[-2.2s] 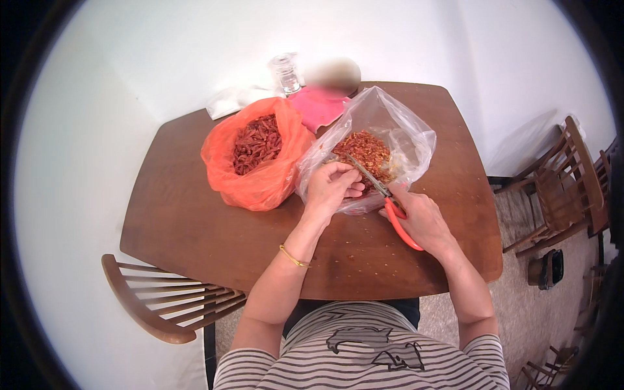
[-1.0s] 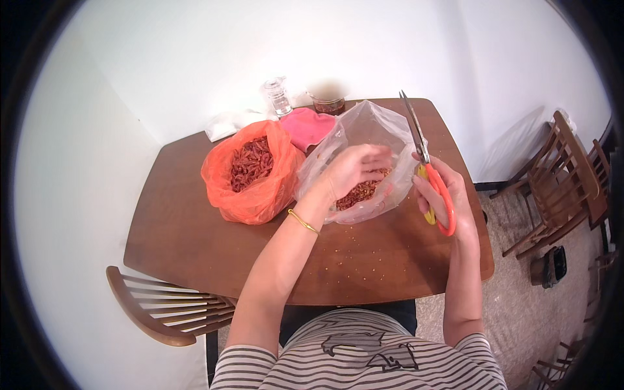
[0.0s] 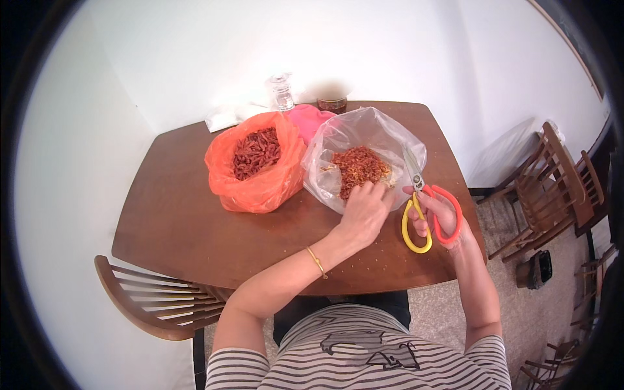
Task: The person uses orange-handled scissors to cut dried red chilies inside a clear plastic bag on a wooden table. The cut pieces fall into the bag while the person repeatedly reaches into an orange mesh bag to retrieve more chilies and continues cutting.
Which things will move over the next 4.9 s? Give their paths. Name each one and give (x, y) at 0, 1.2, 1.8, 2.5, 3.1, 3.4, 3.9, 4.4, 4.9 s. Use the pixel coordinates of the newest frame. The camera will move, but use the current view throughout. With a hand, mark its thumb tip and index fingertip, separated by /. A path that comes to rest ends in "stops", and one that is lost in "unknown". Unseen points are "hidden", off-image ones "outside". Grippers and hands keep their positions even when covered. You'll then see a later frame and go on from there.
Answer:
orange and yellow handled scissors: (419, 189) (370, 206) (345, 202) (383, 176) (390, 179) (391, 177) (397, 173) (386, 189) (383, 191)
dried red chili: hidden hidden hidden hidden (250, 140) (295, 130) (353, 154) (353, 156) (349, 161)
left hand: (379, 211)/(387, 201) (312, 138)/(312, 115) (314, 132)/(313, 121) (238, 144)/(242, 144) (252, 142)/(250, 134) (293, 123)/(301, 119) (348, 147)/(351, 147) (346, 157)/(349, 153) (350, 165)/(353, 161)
right hand: (421, 189)/(406, 191) (369, 207)/(357, 212) (342, 205)/(336, 214) (385, 176)/(371, 178) (390, 181)/(376, 180) (391, 182)/(378, 178) (390, 182)/(383, 173) (388, 201)/(389, 178) (384, 205)/(390, 180)

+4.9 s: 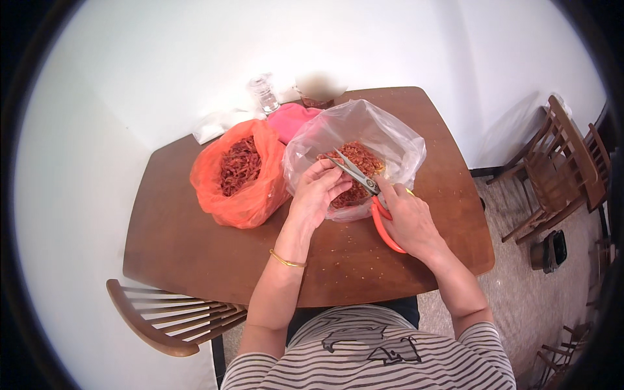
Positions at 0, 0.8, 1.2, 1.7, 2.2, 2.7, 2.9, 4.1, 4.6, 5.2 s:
dried red chili: (336, 163) (341, 171) stops
left hand: (337, 167)/(341, 162) (339, 174)/(342, 171) stops
right hand: (378, 207)/(382, 180) (374, 209)/(380, 189) (373, 211)/(379, 181) (375, 210)/(380, 193) (373, 210)/(379, 185) (374, 210)/(378, 193) (375, 209)/(380, 184) (375, 209)/(380, 184) (374, 210)/(378, 191) (374, 209)/(379, 182)

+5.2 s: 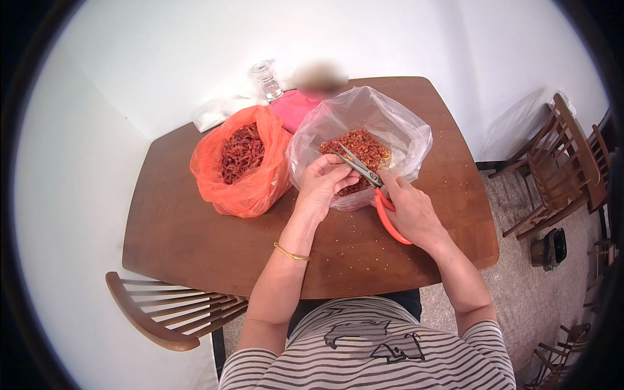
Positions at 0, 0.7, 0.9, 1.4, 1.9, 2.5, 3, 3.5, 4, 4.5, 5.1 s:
left hand: (347, 163)/(347, 160) (350, 166)/(349, 163) (350, 165)/(349, 162) (351, 165)/(351, 163) (347, 162)/(347, 160) (348, 164)/(348, 161) (348, 162)/(349, 160) (347, 162)/(348, 159) (347, 160)/(346, 159) (293, 140)/(296, 129) (248, 145)/(248, 147)

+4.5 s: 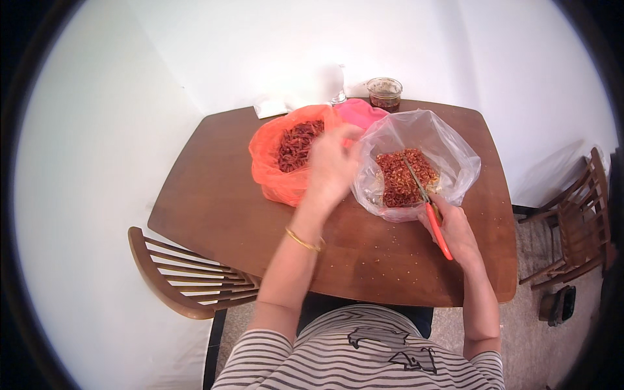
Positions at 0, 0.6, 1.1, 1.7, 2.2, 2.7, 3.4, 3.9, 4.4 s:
dried red chili: hidden (302, 142) (328, 125) (398, 167) (399, 172) stops
left hand: (354, 144)/(359, 135) (304, 141)/(303, 143) (324, 109)/(330, 110) (397, 172)/(399, 167) (397, 176)/(399, 171) stops

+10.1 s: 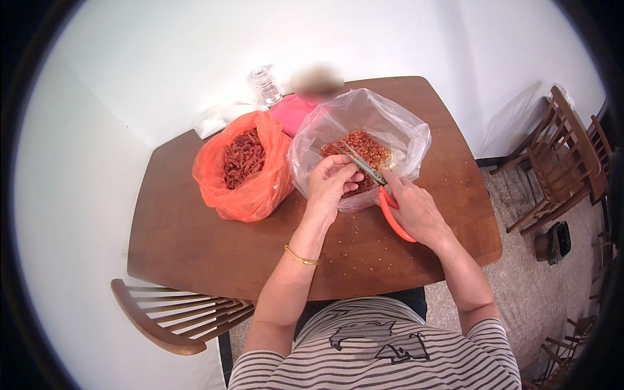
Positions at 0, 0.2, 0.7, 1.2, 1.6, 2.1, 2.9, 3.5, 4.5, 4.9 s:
dried red chili: hidden hidden hidden hidden hidden hidden (340, 149) (346, 159) (352, 162) (346, 161)
left hand: (353, 163)/(353, 160) (353, 163)/(353, 160) (351, 162)/(351, 160) (350, 161)/(345, 156) (354, 164)/(349, 160) (235, 142)/(236, 141) (335, 152)/(338, 147) (349, 165)/(352, 160) stops

